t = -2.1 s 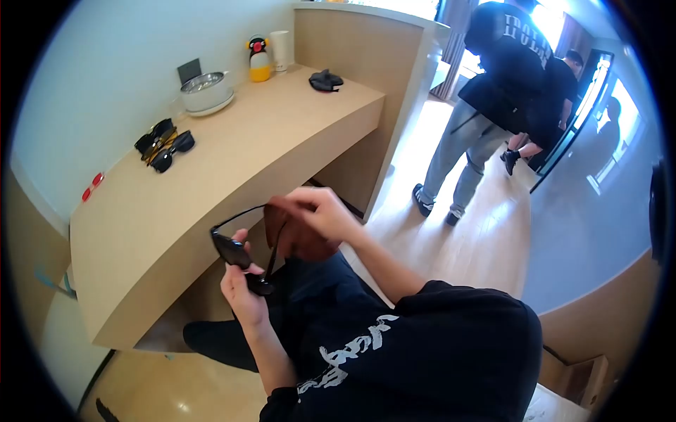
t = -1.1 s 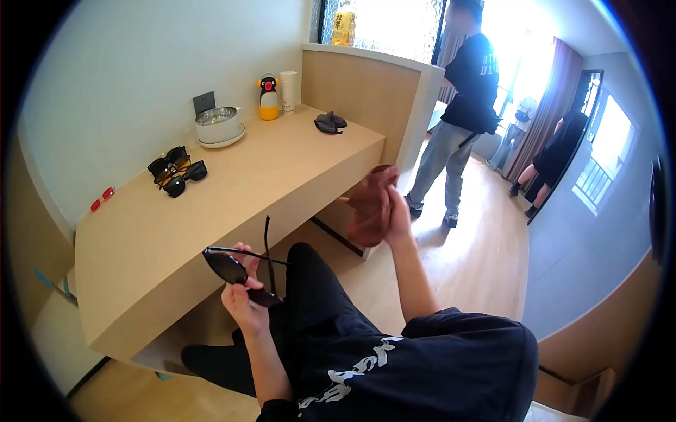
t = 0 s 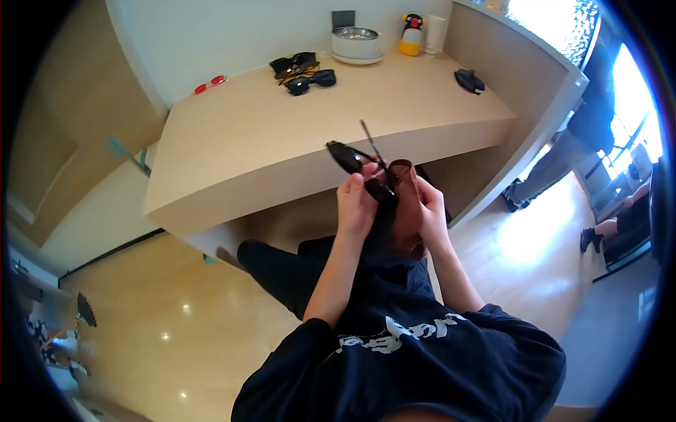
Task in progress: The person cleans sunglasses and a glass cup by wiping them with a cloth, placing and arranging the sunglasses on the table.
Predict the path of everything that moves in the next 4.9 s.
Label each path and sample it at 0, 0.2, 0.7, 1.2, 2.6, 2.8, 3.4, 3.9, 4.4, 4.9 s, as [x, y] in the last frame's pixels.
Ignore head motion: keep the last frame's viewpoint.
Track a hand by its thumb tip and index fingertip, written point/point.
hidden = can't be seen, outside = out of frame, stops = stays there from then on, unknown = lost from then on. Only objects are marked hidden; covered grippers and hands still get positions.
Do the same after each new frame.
black round sunglasses: [362, 173] [358, 179] [319, 126] [315, 99] [323, 90] stops
red-lens sunglasses: [210, 84] [210, 84] [210, 84] [210, 84] [215, 78] [214, 81] [205, 72] [264, 109] [303, 140] [301, 130]
brown cleaning cloth: [406, 209] [390, 221] [393, 224] [377, 181] [388, 123] [388, 120] [400, 132] [338, 126] [321, 142] [344, 136]
left hand: [354, 179]/[372, 168] [352, 183]/[372, 173] [319, 121]/[315, 110] [318, 98]/[313, 91] [211, 88]/[209, 77] [212, 89]/[208, 77] [208, 75]/[205, 76] [269, 112]/[273, 111] [298, 140]/[305, 149] [292, 124]/[305, 130]
right hand: [408, 190]/[403, 177] [393, 194]/[387, 186] [406, 189]/[396, 190] [394, 151]/[379, 147] [396, 111]/[392, 110] [395, 109]/[391, 107] [412, 106]/[407, 102] [356, 112]/[347, 104] [320, 143]/[314, 136] [352, 123]/[344, 120]

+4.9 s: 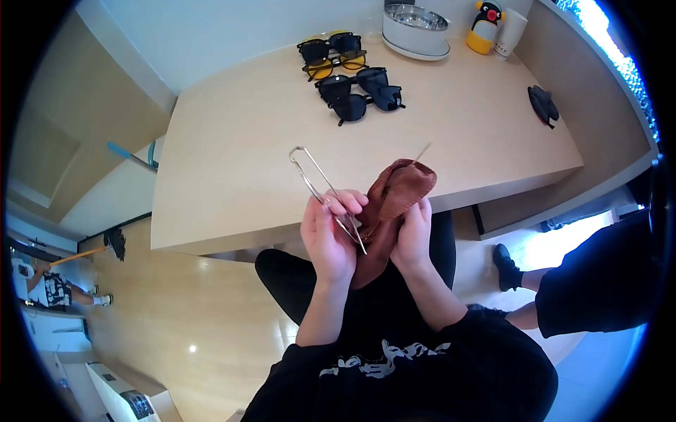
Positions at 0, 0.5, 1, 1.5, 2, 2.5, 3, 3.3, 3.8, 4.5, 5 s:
red-lens sunglasses: [330, 203] [313, 201] [341, 218] [369, 218] [361, 236] [285, 225] [367, 221] [383, 212] [401, 254] [399, 218] [313, 195]
brown cleaning cloth: [391, 206] [378, 212] [416, 204] [388, 216] [418, 235] [486, 231] [402, 217] [372, 225] [381, 271] [402, 210] [411, 196]
left hand: [317, 204]/[336, 213] [303, 199]/[324, 210] [329, 220]/[344, 236] [357, 219]/[365, 237] [349, 238]/[353, 254] [272, 230]/[294, 239] [360, 229]/[369, 228] [375, 247]/[375, 240] [383, 287]/[386, 277] [397, 250]/[392, 246] [305, 206]/[328, 194]
right hand: [405, 188]/[395, 179] [379, 205]/[372, 201] [440, 179]/[437, 166] [385, 205]/[377, 195] [415, 224]/[400, 208] [471, 231]/[467, 218] [392, 221]/[378, 209] [377, 230]/[373, 222] [388, 292]/[387, 263] [415, 203]/[404, 194] [445, 184]/[422, 169]

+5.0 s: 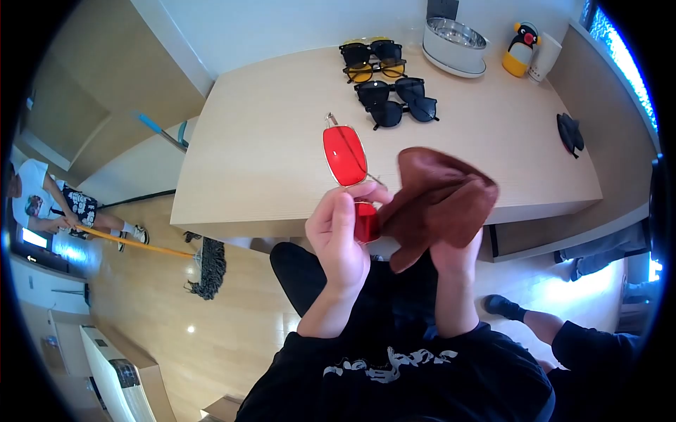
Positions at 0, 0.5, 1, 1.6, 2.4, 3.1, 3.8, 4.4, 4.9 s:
red-lens sunglasses: [354, 185] [354, 181] [467, 174] [403, 187] [416, 217] [436, 178] [408, 124] [392, 122] [373, 119]
brown cleaning cloth: [438, 204] [384, 221] [424, 205] [402, 223] [457, 215] [467, 216] [477, 177] [468, 167] [450, 163]
left hand: [340, 197]/[363, 189] [360, 197]/[373, 183] [358, 206]/[351, 178] [380, 207]/[377, 182] [376, 205]/[388, 195] [410, 188]/[409, 165] [385, 140]/[385, 118] [363, 126]/[344, 87] [351, 83]/[332, 78]
right hand: [472, 195]/[451, 179] [376, 230]/[370, 206] [444, 194]/[435, 174] [394, 223]/[395, 189] [449, 218]/[453, 162] [485, 169]/[484, 143] [446, 124]/[445, 106] [423, 119]/[422, 83] [405, 114]/[403, 82]

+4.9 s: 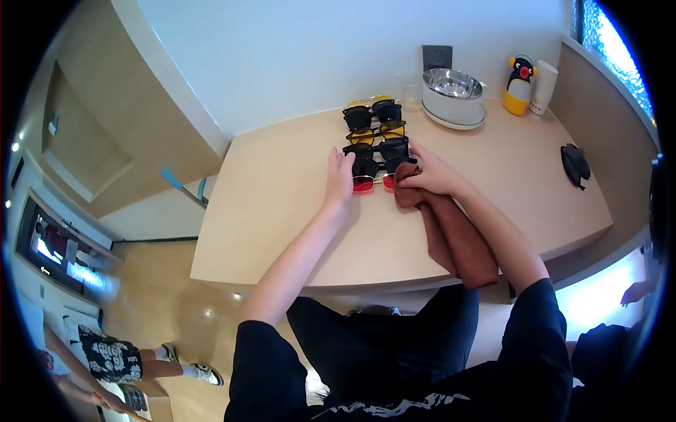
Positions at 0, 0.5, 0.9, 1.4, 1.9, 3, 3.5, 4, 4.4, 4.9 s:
red-lens sunglasses: [377, 184] [375, 188] [375, 189] [367, 197] [372, 214] [441, 218] [421, 242] [424, 228] [394, 255] [303, 229]
brown cleaning cloth: [449, 227] [469, 198] [469, 205] [484, 165] [446, 247] [434, 266] [421, 264] [413, 268] [394, 268] [321, 282]
left hand: [352, 155]/[335, 147] [336, 114]/[335, 113] [383, 186]/[383, 178] [368, 205]/[366, 200] [377, 222]/[373, 222] [420, 267]/[425, 260] [410, 278]/[407, 273] [412, 278]/[409, 269] [373, 285]/[375, 284] [280, 262]/[300, 252]
right hand: [403, 184]/[401, 148] [461, 153]/[467, 123] [459, 165]/[473, 152] [513, 121]/[494, 115] [483, 230]/[462, 210] [449, 237]/[446, 222] [429, 247]/[420, 219] [418, 259]/[411, 240] [405, 243]/[396, 220] [309, 289]/[308, 270]

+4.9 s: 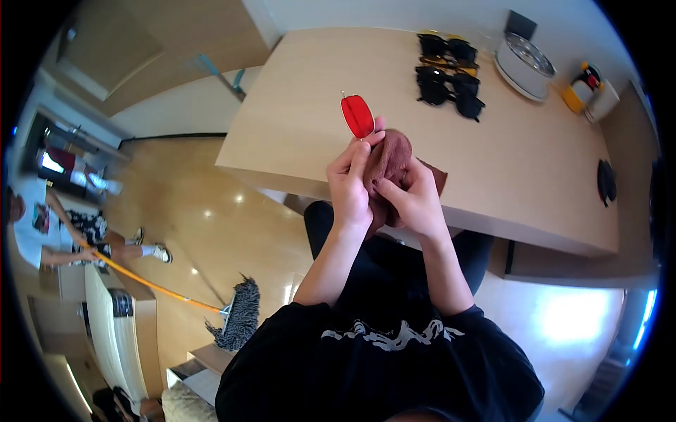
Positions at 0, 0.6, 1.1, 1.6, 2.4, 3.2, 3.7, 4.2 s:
red-lens sunglasses: [362, 127] [319, 134] [324, 182] [311, 168] [320, 159] [347, 160] [355, 193] [299, 198]
brown cleaning cloth: [391, 174] [360, 187] [354, 159] [368, 208] [360, 213] [372, 190] [406, 172] [374, 202]
left hand: [359, 139]/[381, 135] [311, 143]/[336, 145] [309, 164]/[322, 192] [297, 158]/[298, 182] [311, 158]/[323, 163] [332, 180]/[345, 198] [346, 206]/[354, 224] [283, 194]/[294, 225]
right hand: [378, 178]/[378, 159] [363, 178]/[367, 152] [354, 127]/[346, 124] [371, 187]/[361, 185] [354, 224]/[351, 194] [355, 180]/[348, 145] [422, 150]/[419, 127] [349, 189]/[349, 147]

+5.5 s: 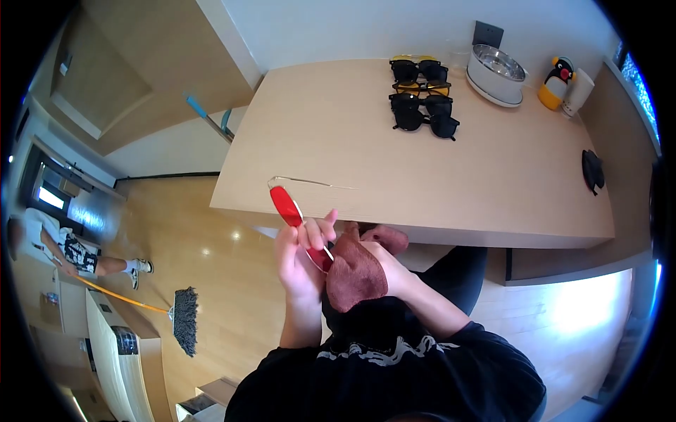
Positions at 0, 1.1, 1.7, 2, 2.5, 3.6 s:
red-lens sunglasses: [301, 227] [375, 244] [341, 96] [344, 69] [343, 58] [345, 55]
brown cleaning cloth: [357, 269] [407, 239] [484, 216] [488, 214] [489, 210] [482, 218]
left hand: [286, 229]/[304, 247] [367, 249]/[376, 257] [340, 96]/[339, 97] [342, 71]/[341, 71] [336, 61]/[338, 59] [416, 132]/[412, 127]
right hand: [340, 279]/[335, 258] [388, 247]/[391, 216] [483, 198]/[488, 182] [485, 204]/[492, 185] [484, 202]/[487, 190] [486, 197]/[487, 192]

